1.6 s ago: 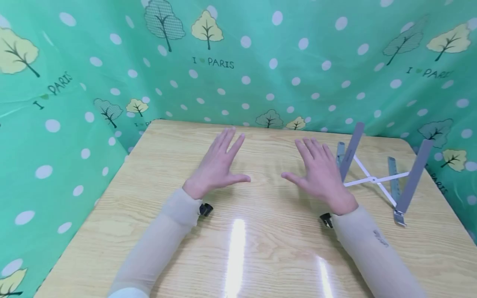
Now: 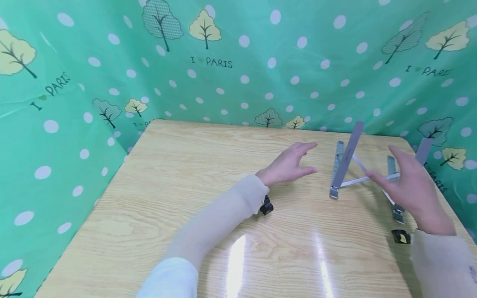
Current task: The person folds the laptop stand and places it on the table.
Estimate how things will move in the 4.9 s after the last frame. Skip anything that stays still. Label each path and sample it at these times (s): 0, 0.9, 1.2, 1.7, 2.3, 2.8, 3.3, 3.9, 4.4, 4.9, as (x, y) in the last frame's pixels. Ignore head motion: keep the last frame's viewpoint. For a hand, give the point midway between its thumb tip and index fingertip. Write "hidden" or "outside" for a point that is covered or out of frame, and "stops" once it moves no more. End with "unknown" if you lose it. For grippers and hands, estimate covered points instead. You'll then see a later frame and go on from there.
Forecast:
left hand: (317, 156) (329, 153) (330, 153) (337, 152) (345, 155) (345, 154) (342, 153) (338, 152) (339, 148) (336, 147)
right hand: (382, 159) (413, 160) (418, 161) (422, 164) (422, 166) (422, 166) (417, 166) (412, 165) (410, 165) (406, 163)

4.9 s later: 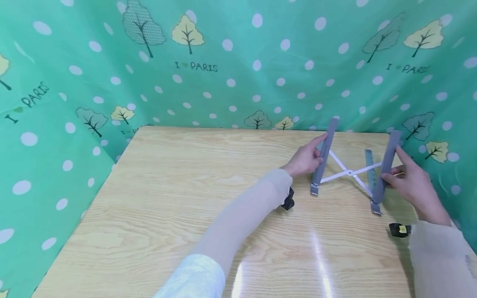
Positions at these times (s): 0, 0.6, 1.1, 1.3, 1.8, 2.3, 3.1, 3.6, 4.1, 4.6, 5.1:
gray folding laptop stand: (350, 172) (335, 171) (326, 171) (323, 171) (313, 169) (303, 169) (288, 168) (279, 168) (273, 168) (265, 168) (263, 168)
left hand: (323, 147) (309, 146) (299, 147) (295, 147) (286, 147) (274, 147) (258, 148) (248, 149) (241, 150) (234, 150) (232, 150)
right hand: (391, 159) (374, 157) (363, 157) (360, 155) (350, 154) (337, 152) (320, 150) (309, 149) (302, 150) (294, 149) (292, 149)

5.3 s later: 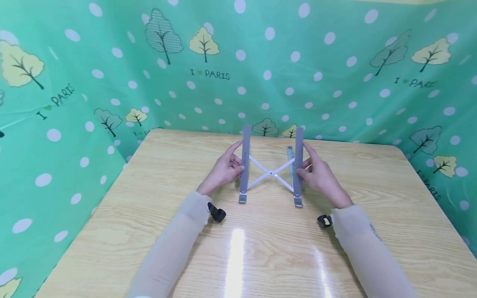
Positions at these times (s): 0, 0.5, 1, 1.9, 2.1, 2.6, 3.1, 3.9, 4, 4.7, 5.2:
left hand: (240, 155) (239, 155) (239, 156) (240, 156) (240, 156) (241, 157) (246, 158) (251, 160) (252, 160) (254, 160) (257, 162)
right hand: (300, 156) (300, 157) (299, 157) (297, 157) (296, 158) (295, 158) (288, 159) (282, 160) (281, 161) (277, 160) (271, 161)

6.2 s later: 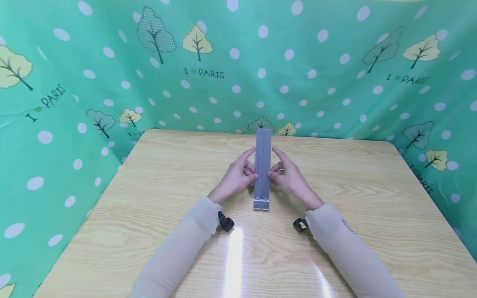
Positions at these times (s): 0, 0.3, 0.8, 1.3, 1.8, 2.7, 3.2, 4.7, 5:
left hand: (253, 162) (254, 162) (254, 162) (255, 166) (248, 187) (244, 191) (237, 186) (226, 196) (224, 194)
right hand: (269, 159) (269, 160) (267, 165) (274, 160) (277, 142) (274, 142) (277, 147) (284, 145) (284, 146)

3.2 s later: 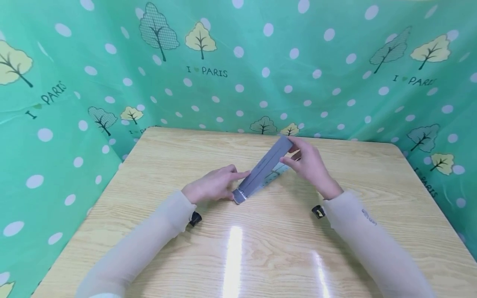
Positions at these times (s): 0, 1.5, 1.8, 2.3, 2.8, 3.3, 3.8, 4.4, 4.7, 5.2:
gray folding laptop stand: (264, 170) (265, 171) (265, 171) (264, 171) (264, 174) (264, 174) (264, 174) (261, 180) (261, 182) (263, 186)
left hand: (239, 187) (228, 197) (226, 194) (221, 177) (225, 166) (229, 173) (230, 174) (236, 167) (240, 165) (251, 163)
right hand: (281, 148) (287, 146) (288, 147) (288, 159) (285, 168) (289, 161) (286, 164) (278, 177) (273, 182) (267, 183)

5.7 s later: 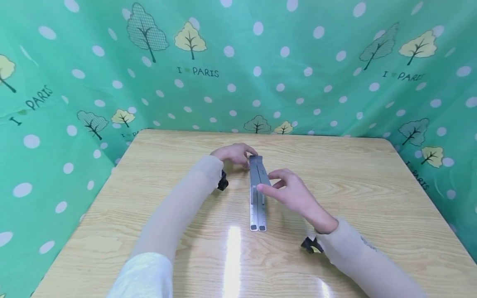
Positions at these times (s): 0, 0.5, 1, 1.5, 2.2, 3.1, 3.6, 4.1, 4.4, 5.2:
left hand: (251, 162) (250, 161) (241, 166) (245, 184) (249, 189) (250, 189) (249, 191) stops
right hand: (261, 182) (261, 183) (266, 184) (265, 187) (264, 190) (264, 189) (265, 191) stops

